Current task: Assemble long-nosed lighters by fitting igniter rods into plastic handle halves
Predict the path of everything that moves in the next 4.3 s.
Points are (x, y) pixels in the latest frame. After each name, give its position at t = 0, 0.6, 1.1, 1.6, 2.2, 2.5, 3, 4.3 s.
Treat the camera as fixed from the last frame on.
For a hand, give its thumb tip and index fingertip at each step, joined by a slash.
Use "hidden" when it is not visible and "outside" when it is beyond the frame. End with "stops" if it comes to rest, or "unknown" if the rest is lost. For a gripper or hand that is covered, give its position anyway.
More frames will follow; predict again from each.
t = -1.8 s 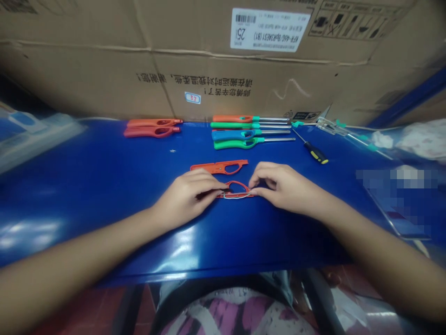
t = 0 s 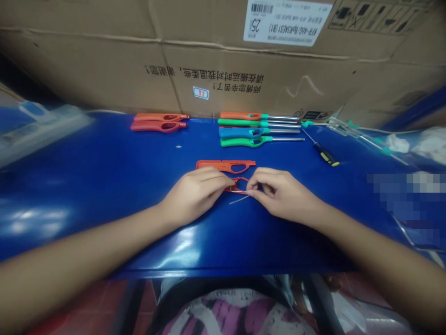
metal igniter rod with green collar: (267, 192) (268, 192) (269, 193) (271, 193) (273, 194) (271, 191) (272, 192) (277, 196)
left hand: (228, 188)/(236, 187) (229, 188)/(238, 188) (226, 190)/(235, 189) (222, 203)/(241, 196) (227, 204)/(243, 197) (225, 206)/(240, 199) (228, 206)/(241, 198) (227, 203)/(249, 200)

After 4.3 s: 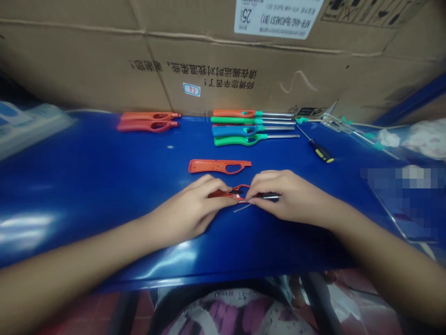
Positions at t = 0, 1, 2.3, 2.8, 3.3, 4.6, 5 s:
metal igniter rod with green collar: (272, 196) (276, 197) (294, 202) stops
small green plastic trigger: hidden hidden hidden hidden (363, 108) (266, 154) (271, 152)
right hand: (251, 200)/(247, 204) (256, 199)/(255, 205) (314, 118)/(310, 117) (328, 126)/(332, 121) (347, 103)/(351, 101) (259, 162)/(259, 153) (262, 153)/(260, 156)

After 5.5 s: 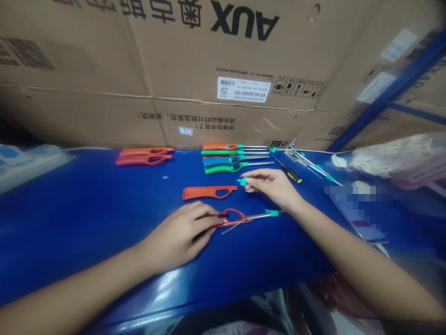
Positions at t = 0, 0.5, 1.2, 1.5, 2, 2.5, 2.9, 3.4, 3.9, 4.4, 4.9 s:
red handle half with wiring: (221, 220) (220, 219) (220, 220) (219, 220) (217, 221) (212, 225) stops
small green plastic trigger: (242, 182) (236, 193) (239, 195) (241, 197) (234, 212) (228, 218) stops
right hand: (245, 181)/(242, 177) (239, 198)/(237, 191) (245, 199)/(248, 199) (247, 201)/(250, 202) (244, 214)/(245, 217) (238, 220)/(239, 224) (236, 221)/(239, 225) (237, 222)/(240, 227) (240, 222)/(238, 227) (238, 223)/(238, 226) (237, 223)/(238, 227)

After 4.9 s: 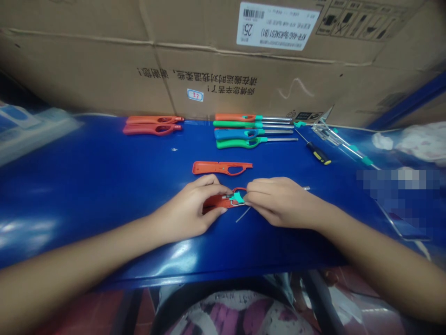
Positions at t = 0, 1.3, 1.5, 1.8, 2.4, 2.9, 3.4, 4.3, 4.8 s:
red handle half with wiring: (220, 201) (227, 203) stops
left hand: (225, 207)/(233, 196) (225, 206)/(240, 202) (224, 207)/(246, 196) (223, 206)/(247, 192) (223, 206)/(244, 198) (225, 206)/(241, 205) stops
right hand: (250, 203)/(251, 206) (252, 207)/(255, 209) (261, 195)/(255, 196) (272, 198)/(271, 198) (261, 199)/(263, 200) (248, 204)/(244, 202) (252, 203)/(245, 205) stops

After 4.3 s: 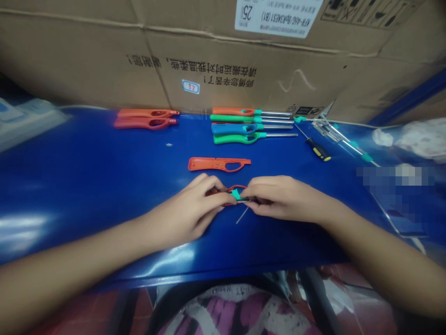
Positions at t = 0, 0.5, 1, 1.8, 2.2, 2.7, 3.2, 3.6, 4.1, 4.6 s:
left hand: (222, 208)/(238, 205) (223, 206)/(238, 205) (223, 206)/(240, 205) (222, 206)/(238, 205) (223, 205)/(240, 204) (225, 208)/(232, 196) (225, 207)/(229, 200) (222, 206)/(233, 196) stops
right hand: (251, 204)/(242, 205) (251, 203)/(243, 204) (251, 203)/(241, 204) (248, 198)/(239, 198) (249, 199)/(240, 199) (254, 199)/(239, 194) (244, 220)/(236, 192) (253, 187)/(243, 167) (318, 128)/(312, 126) unknown

